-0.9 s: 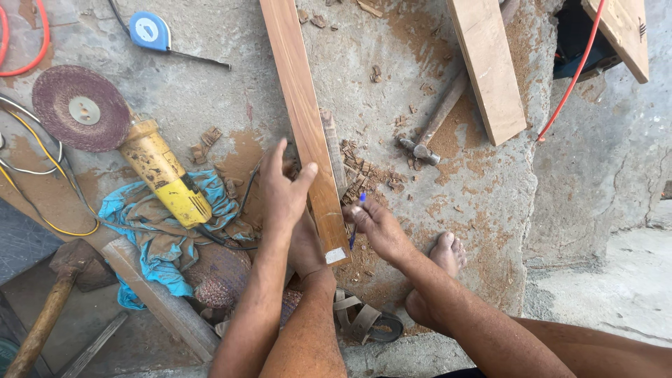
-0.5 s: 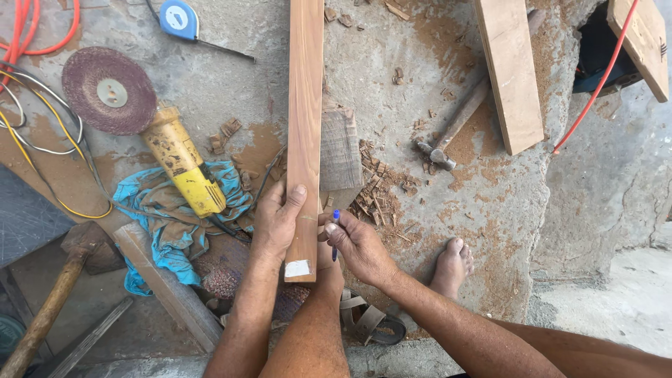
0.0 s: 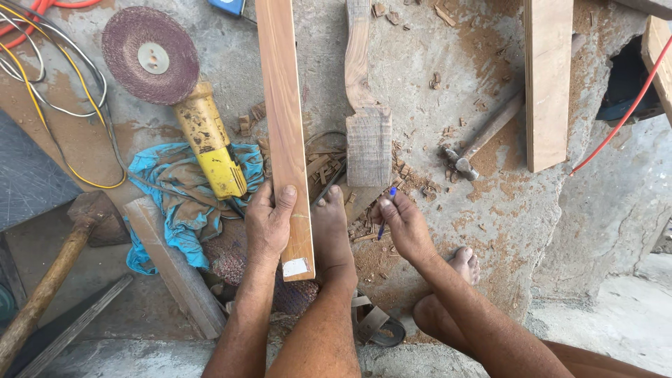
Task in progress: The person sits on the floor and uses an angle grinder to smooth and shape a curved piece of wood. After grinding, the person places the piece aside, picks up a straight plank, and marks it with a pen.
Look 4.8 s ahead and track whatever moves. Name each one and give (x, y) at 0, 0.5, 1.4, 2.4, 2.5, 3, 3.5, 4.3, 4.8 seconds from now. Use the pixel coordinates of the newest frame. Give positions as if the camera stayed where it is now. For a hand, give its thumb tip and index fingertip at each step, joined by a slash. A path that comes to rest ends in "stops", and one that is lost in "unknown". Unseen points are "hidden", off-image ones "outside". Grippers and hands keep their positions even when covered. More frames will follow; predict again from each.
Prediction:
straight brown plank with white sticker: (284, 131) (286, 137) (386, 126) (390, 124) (390, 124) (390, 124) (390, 130) (346, 119) (341, 125)
pen with blue cap: (386, 210) (396, 192) (417, 138) (407, 106) (407, 107) (407, 106) (408, 110) (407, 144) (392, 157)
left hand: (293, 185)/(291, 180) (293, 192)/(288, 185) (377, 200)/(365, 187) (384, 222)/(366, 210) (384, 222)/(367, 210) (383, 222)/(367, 211) (384, 224)/(365, 209) (368, 211)/(358, 191) (369, 211)/(362, 191)
right hand: (383, 201)/(377, 209) (391, 181)/(385, 187) (406, 128)/(411, 119) (394, 97)/(392, 103) (395, 98)/(390, 104) (394, 98)/(391, 104) (394, 102)/(394, 103) (398, 149)/(395, 139) (384, 161)/(382, 149)

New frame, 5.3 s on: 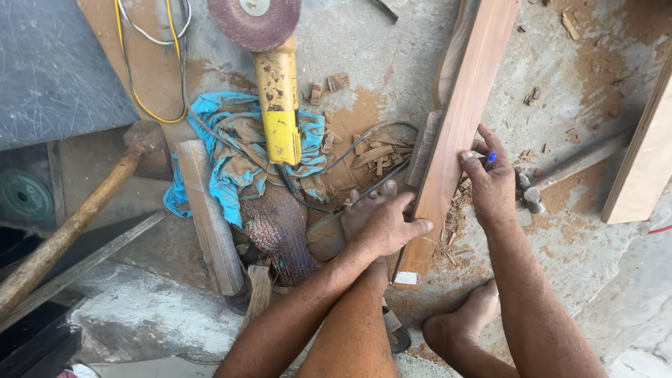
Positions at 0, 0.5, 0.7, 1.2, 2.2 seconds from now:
straight brown plank with white sticker: (458, 136) (465, 134) (417, 137) (333, 117) (331, 111)
left hand: (433, 225)/(417, 199) (431, 225)/(423, 204) (384, 208)/(393, 184) (312, 214)/(301, 188) outside
right hand: (463, 155)/(478, 125) (468, 154)/(480, 128) (472, 158)/(483, 136) (468, 163)/(486, 146) (468, 176)/(489, 154)

